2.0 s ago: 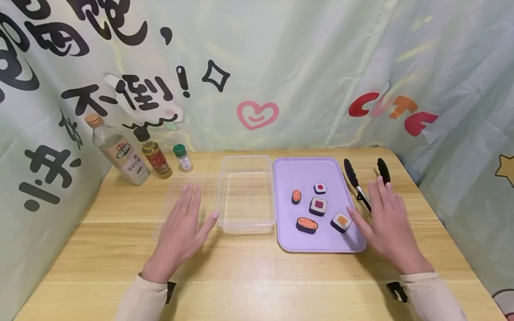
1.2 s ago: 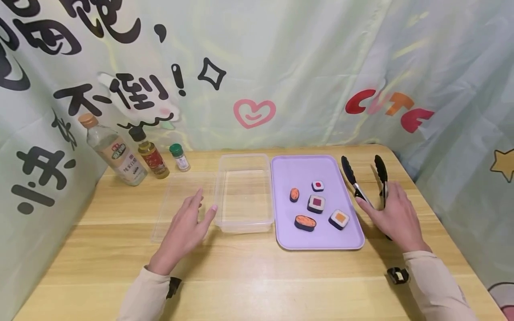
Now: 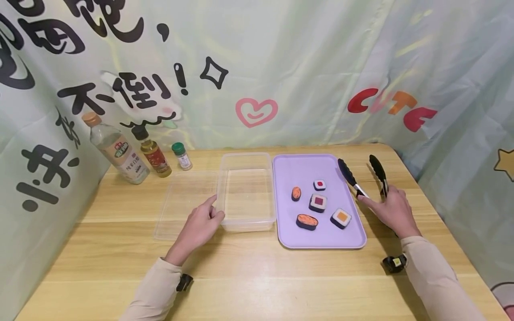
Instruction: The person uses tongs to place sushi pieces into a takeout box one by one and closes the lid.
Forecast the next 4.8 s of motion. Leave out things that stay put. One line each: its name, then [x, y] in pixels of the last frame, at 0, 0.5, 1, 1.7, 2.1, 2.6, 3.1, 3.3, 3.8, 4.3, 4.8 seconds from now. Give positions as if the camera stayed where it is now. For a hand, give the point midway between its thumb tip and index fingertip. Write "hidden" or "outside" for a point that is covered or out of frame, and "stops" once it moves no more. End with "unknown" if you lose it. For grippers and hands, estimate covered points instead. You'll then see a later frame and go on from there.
black and steel tongs: [369, 189] [370, 189] [364, 193] [352, 192] [350, 193] [346, 194] [346, 193] [347, 190] [341, 179] [335, 176] [328, 184]
small sushi roll with red center: [319, 185] [319, 185] [319, 185] [319, 185] [319, 185] [319, 185] [320, 184] [320, 180] [316, 171] [297, 182] [297, 182]
right hand: [379, 193] [377, 197] [377, 198] [367, 199] [364, 199] [361, 199] [361, 199] [362, 196] [356, 186] [349, 182] [342, 189]

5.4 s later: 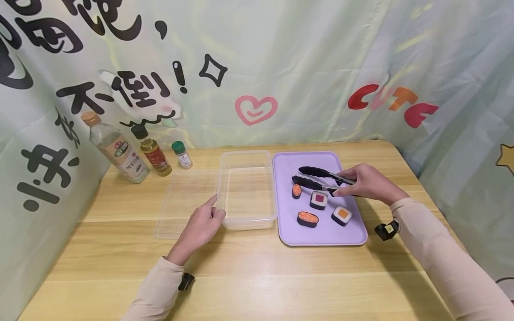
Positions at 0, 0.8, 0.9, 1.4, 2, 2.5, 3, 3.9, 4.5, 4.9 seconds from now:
black and steel tongs: [326, 182] [327, 180] [327, 179] [327, 181] [326, 180] [323, 167] [302, 156] [260, 166] [251, 175] [250, 176]
small sushi roll with red center: [297, 180] [297, 180] [297, 180] [301, 177] [300, 174] [295, 162] [274, 151] [238, 170] [233, 179] [232, 182]
right hand: [339, 186] [341, 184] [342, 183] [341, 185] [340, 184] [337, 171] [317, 159] [274, 167] [268, 179] [267, 180]

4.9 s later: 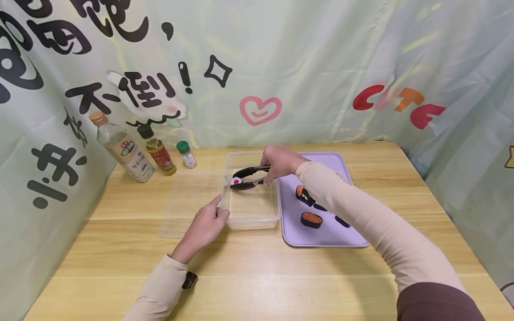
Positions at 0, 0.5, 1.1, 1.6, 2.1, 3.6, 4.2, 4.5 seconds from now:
black and steel tongs: [254, 177] [257, 173] [279, 163] [313, 174] [325, 186] [325, 193] [326, 191] [326, 187]
right hand: [271, 181] [271, 173] [295, 167] [329, 177] [341, 190] [339, 197] [341, 195] [342, 191]

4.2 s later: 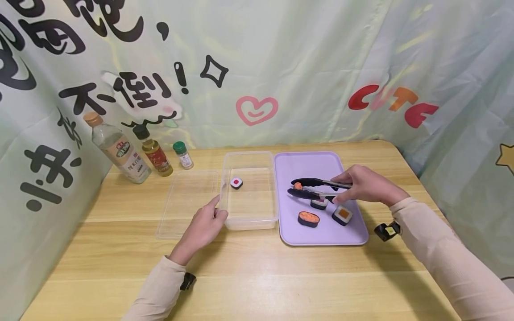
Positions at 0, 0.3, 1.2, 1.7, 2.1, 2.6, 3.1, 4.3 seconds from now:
black and steel tongs: [322, 190] [322, 186] [316, 160] [296, 157] [278, 164] [260, 177] [254, 187] [253, 193]
small oval orange-topped sushi: [298, 187] [298, 184] [290, 158] [271, 157] [256, 165] [241, 181] [237, 191] [236, 197]
right hand: [337, 194] [338, 190] [332, 164] [313, 162] [294, 165] [277, 177] [269, 186] [267, 191]

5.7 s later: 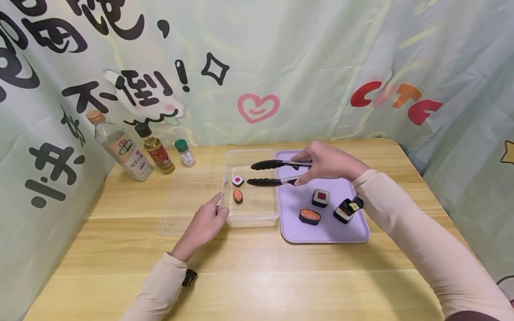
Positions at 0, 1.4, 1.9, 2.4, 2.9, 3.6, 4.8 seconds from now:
black and steel tongs: [281, 173] [348, 199] [348, 203] [348, 201] [347, 197] [341, 179] [298, 156]
square sushi roll with dark red center: [320, 197] [320, 197] [322, 196] [322, 196] [321, 192] [314, 173] [272, 156]
right hand: [298, 175] [365, 205] [365, 209] [364, 206] [363, 203] [358, 182] [314, 159]

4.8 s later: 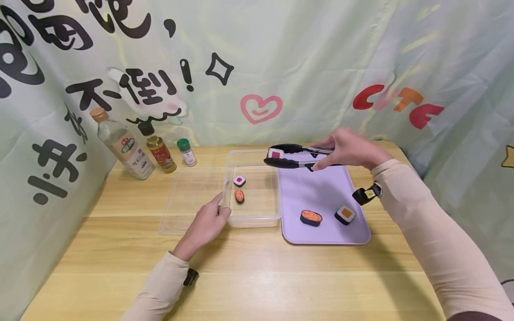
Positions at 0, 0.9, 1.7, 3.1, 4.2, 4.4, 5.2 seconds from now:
black and steel tongs: [301, 157] [272, 166] [268, 171] [322, 172] [343, 221] [342, 221] [341, 210]
square sushi roll with dark red center: [275, 156] [254, 169] [255, 175] stops
large oval orange-topped sushi: [311, 218] [311, 218] [311, 218] [311, 218] [311, 218] [312, 216] [312, 204]
right hand: [317, 160] [288, 166] [285, 171] [337, 176] [362, 226] [360, 226] [362, 214]

